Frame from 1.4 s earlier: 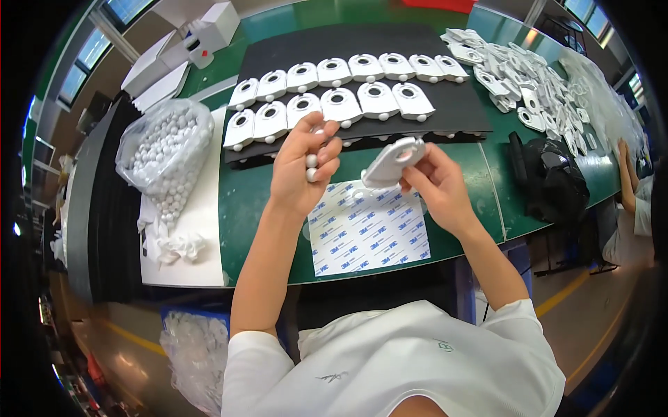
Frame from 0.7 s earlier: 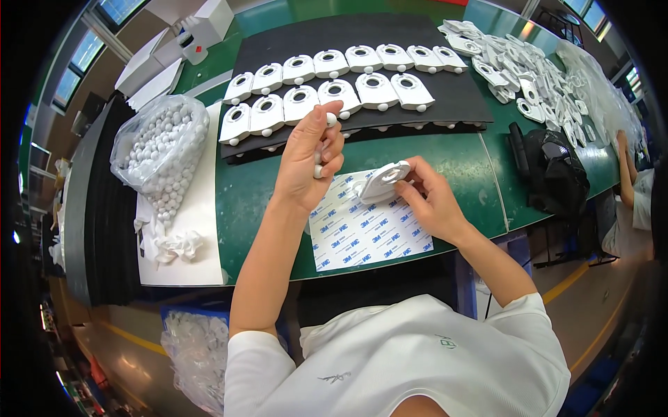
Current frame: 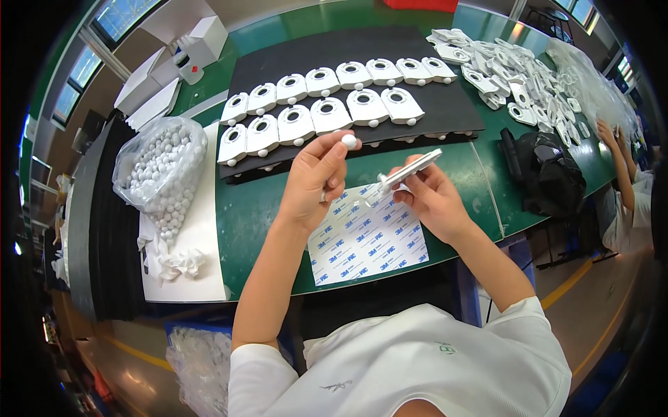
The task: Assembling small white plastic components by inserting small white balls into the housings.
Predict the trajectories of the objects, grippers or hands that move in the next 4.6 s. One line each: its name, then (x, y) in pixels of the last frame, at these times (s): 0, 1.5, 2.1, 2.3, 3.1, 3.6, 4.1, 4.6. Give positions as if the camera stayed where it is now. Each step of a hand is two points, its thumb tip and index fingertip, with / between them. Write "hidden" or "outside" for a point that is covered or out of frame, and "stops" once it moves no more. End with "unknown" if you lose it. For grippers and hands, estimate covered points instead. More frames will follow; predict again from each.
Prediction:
white plastic housing: (410, 170) (416, 148) (446, 88) (438, 106) (429, 104) stops
white plastic housing: hidden hidden hidden hidden (488, 96) (488, 89) (461, 97) (373, 198)
handful of small white balls: (336, 167) hidden (320, 192) (320, 185) (323, 175) (326, 179) (320, 176) (331, 163)
left hand: (343, 146)/(350, 135) (401, 200)/(391, 178) (335, 142)/(344, 139) (337, 153)/(340, 137) (312, 138)/(339, 145) (330, 138)/(346, 139) (325, 136)/(340, 134) (334, 141)/(342, 131)
right hand: (408, 178)/(400, 168) (431, 146)/(420, 124) (463, 81)/(458, 74) (449, 96)/(445, 91) (477, 88)/(490, 78) (488, 96)/(493, 77) (477, 106)/(470, 99) (389, 200)/(384, 194)

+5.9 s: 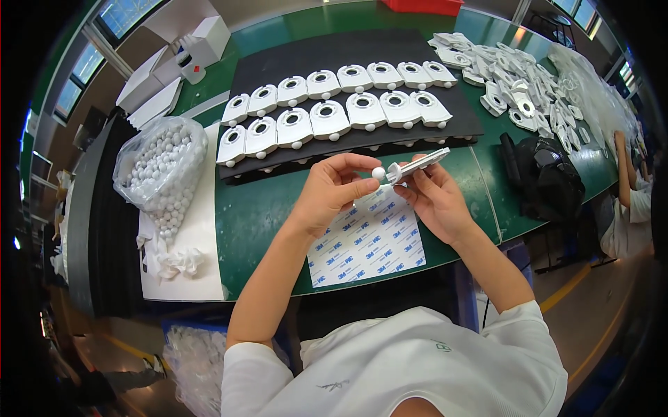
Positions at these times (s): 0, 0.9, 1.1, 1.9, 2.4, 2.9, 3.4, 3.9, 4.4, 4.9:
white plastic housing: (417, 165) (419, 165) (421, 160) (425, 153) (462, 107) (458, 105) (453, 104) (454, 110) (454, 103) hidden
left hand: (378, 186)/(376, 167) (400, 212)/(388, 196) (393, 207)/(385, 177) (152, 142)/(147, 138) outside/(450, 400) (400, 159)/(423, 129) (400, 145)/(402, 118) (411, 144)/(410, 110) (417, 141)/(418, 104) (277, 143)/(265, 93)
right hand: (422, 170)/(411, 159) (415, 179)/(405, 169) (421, 169)/(412, 157) (433, 165)/(424, 153) (476, 96)/(476, 87) (437, 119)/(435, 100) (435, 122)/(439, 104) (462, 119)/(461, 98) (464, 116)/(471, 88) (418, 123)/(416, 64)

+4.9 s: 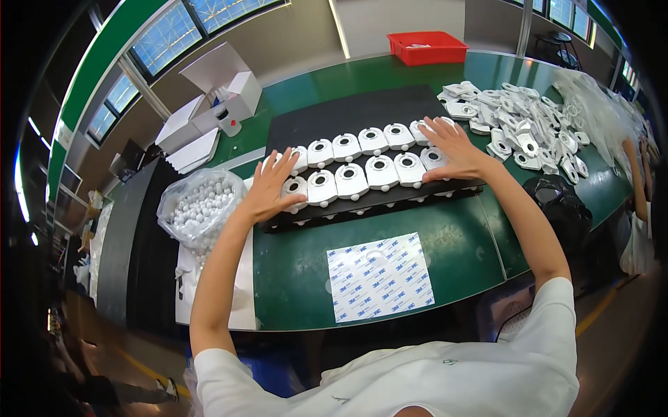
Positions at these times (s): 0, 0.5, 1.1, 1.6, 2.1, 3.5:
rows of assembled white housings: (349, 165) (348, 164) (344, 134) (343, 127) (343, 125) (340, 122)
left hand: (306, 201)/(294, 155) (315, 209)/(305, 161) (316, 167)/(307, 131) (319, 136)/(311, 111) (339, 118)/(338, 108) (392, 145)/(391, 122)
right hand: (426, 179)/(423, 124) (422, 190)/(416, 138) (409, 147)/(404, 108) (392, 122)/(389, 93) (363, 126)/(370, 104) (406, 102)/(408, 99)

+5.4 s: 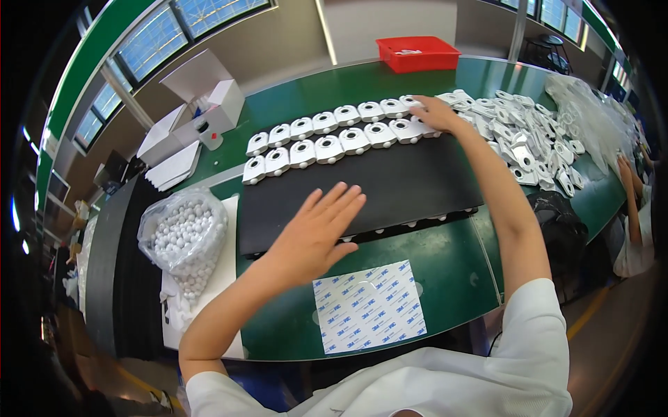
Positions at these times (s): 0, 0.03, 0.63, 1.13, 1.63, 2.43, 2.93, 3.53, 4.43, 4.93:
white plastic housing: hidden hidden hidden hidden hidden hidden hidden (525, 144) (457, 260) (439, 246)
handful of small white balls: hidden hidden hidden hidden hidden hidden hidden hidden (185, 227) (327, 250)
left hand: (351, 245)/(362, 198) (337, 242)/(347, 196) (192, 206)/(187, 191) (281, 153)/(270, 136) (283, 150)/(271, 135) (322, 157)/(327, 141) (223, 189)/(215, 162) (190, 228)/(173, 219) (172, 199)/(182, 212) (324, 220)/(329, 235)
right hand: (410, 110)/(412, 100) (415, 109)/(417, 99) (484, 147)/(483, 127) (311, 175)/(306, 152) (300, 160)/(300, 142) (354, 148)/(356, 130) (497, 149)/(502, 141) (524, 153)/(524, 145) (468, 266)/(463, 240) (448, 252)/(447, 247)

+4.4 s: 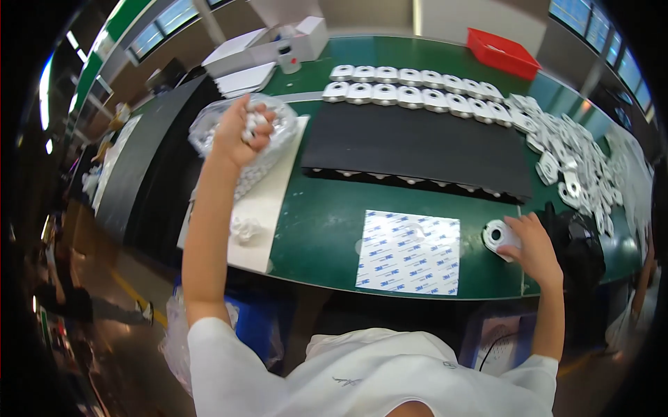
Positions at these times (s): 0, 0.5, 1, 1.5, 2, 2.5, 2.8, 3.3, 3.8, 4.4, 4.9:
white plastic housing: (500, 238) (488, 219) (432, 227) (432, 229) (455, 226) (473, 203) (451, 193) (464, 174) (462, 176) (464, 185) (362, 121)
handful of small white balls: (253, 124) (396, 182) (397, 186) (402, 189) (404, 189) (406, 192) (397, 182) (403, 180) (404, 184) (409, 202) (347, 162)
left hand: (248, 95)/(256, 108) (401, 154)/(404, 168) (406, 158)/(416, 154) (413, 164)/(420, 163) (418, 173)/(425, 160) (418, 169)/(428, 167) (410, 165)/(417, 153) (425, 184)/(423, 176) (430, 191)/(425, 183) (438, 211)/(420, 206) (330, 138)/(347, 140)
right hand: (507, 248)/(510, 221) (495, 228)/(494, 223) (443, 232)/(439, 226) (445, 233)/(442, 228) (451, 230)/(448, 223) (472, 207)/(480, 196) (462, 204)/(467, 205) (464, 181)/(461, 171) (461, 181)/(458, 171) (466, 188)/(460, 171) (367, 117)/(371, 108)

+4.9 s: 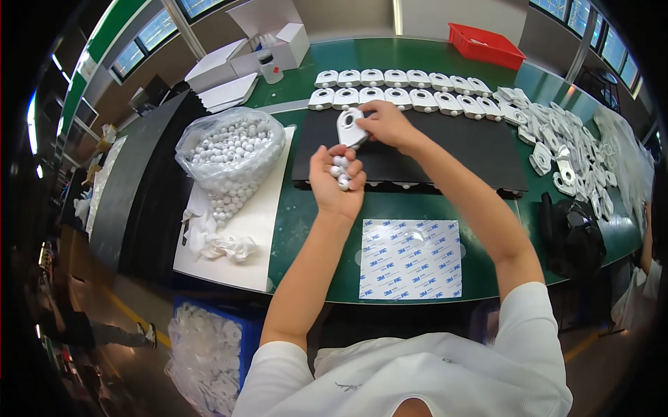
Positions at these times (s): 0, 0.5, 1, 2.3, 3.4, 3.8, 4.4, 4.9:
white plastic housing: (352, 127) (322, 124) stops
white plastic housing: hidden hidden hidden (509, 233) (430, 232) (421, 242) (474, 216) (460, 216)
handful of small white balls: (340, 171) (350, 171) (374, 178) (406, 188) (397, 195) (394, 198) (404, 196) (407, 205)
left hand: (321, 147)/(338, 148) (342, 150)/(352, 142) (368, 144)/(385, 153) (417, 167)/(421, 158) unknown
right hand: (357, 122)/(359, 112) (337, 119)/(341, 116) (544, 148)/(537, 133) (514, 237)/(515, 217) (440, 236)/(440, 230) (439, 241)/(437, 233) (471, 221)/(477, 210) (468, 215)/(473, 213)

